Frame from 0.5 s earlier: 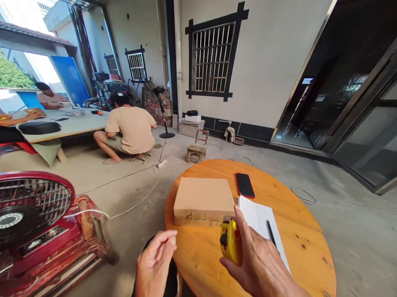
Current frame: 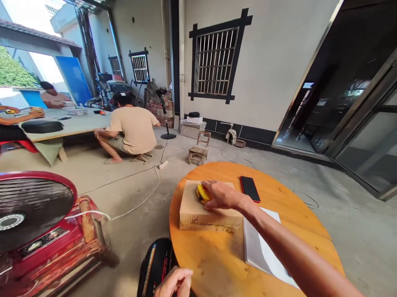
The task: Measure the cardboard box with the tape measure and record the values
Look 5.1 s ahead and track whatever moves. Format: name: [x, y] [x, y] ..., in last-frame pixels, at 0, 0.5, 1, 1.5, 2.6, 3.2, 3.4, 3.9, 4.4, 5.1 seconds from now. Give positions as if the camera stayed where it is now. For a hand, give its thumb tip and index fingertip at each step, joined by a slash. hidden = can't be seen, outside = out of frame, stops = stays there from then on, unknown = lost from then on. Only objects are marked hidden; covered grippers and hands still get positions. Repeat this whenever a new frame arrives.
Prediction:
black pen: [282, 247] [282, 247] [287, 253] [350, 256] [289, 276] [285, 277] stops
right hand: [206, 208]/[202, 192] [292, 237]/[291, 243] [300, 267]/[289, 266] [342, 256]/[346, 256] [269, 265]/[268, 277] [266, 266]/[263, 274] [266, 265]/[262, 274] [269, 264]/[267, 275] stops

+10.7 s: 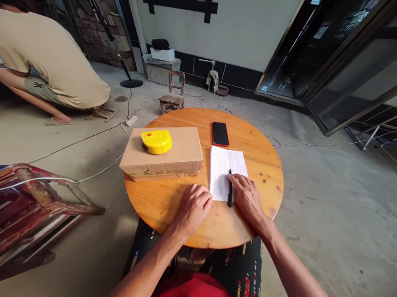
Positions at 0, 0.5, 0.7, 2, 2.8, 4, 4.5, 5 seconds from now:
yellow tape measure: [157, 141] [157, 141] [157, 141] [210, 129] [231, 183] [158, 279] [216, 163] [210, 146]
brown cardboard box: [163, 153] [163, 153] [163, 153] [161, 153] [163, 164] [163, 164] [167, 162] [170, 159]
left hand: [209, 197]/[212, 203] [204, 197]/[210, 197] [201, 205]/[208, 206] [123, 161]/[132, 151] [121, 188]/[115, 172] [127, 259]/[133, 265] [116, 162]/[110, 148] [126, 157]/[128, 146]
right hand: [239, 185]/[228, 176] [248, 192]/[238, 179] [250, 192]/[239, 180] [207, 124]/[203, 125] [243, 184]/[227, 172] unknown

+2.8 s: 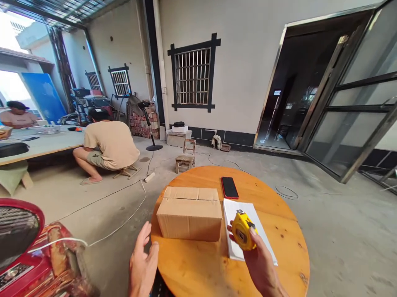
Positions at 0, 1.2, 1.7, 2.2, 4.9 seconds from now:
yellow tape measure: [243, 230] outside [228, 210] [223, 198] [237, 257]
left hand: [156, 238]/[150, 223] [180, 279]/outside [162, 211]/[154, 202] [165, 208]/[165, 199] [169, 223]/[161, 209]

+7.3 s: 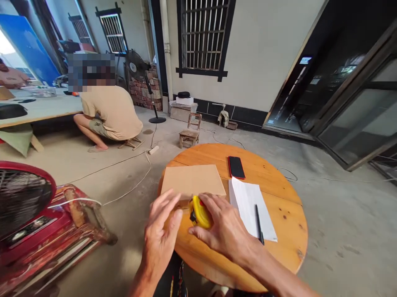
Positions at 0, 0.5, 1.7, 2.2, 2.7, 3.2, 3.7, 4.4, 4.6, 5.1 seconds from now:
yellow tape measure: [200, 212] [190, 171] stops
black pen: [259, 224] [259, 224] [304, 223] [282, 239] [267, 232] stops
left hand: [176, 212]/[178, 197] [179, 199]/[176, 184] [233, 239]/[241, 234] stops
right hand: [191, 226]/[195, 199] [222, 185]/[219, 183] [286, 222]/[279, 225] [261, 232]/[260, 235] [249, 228]/[246, 234] stops

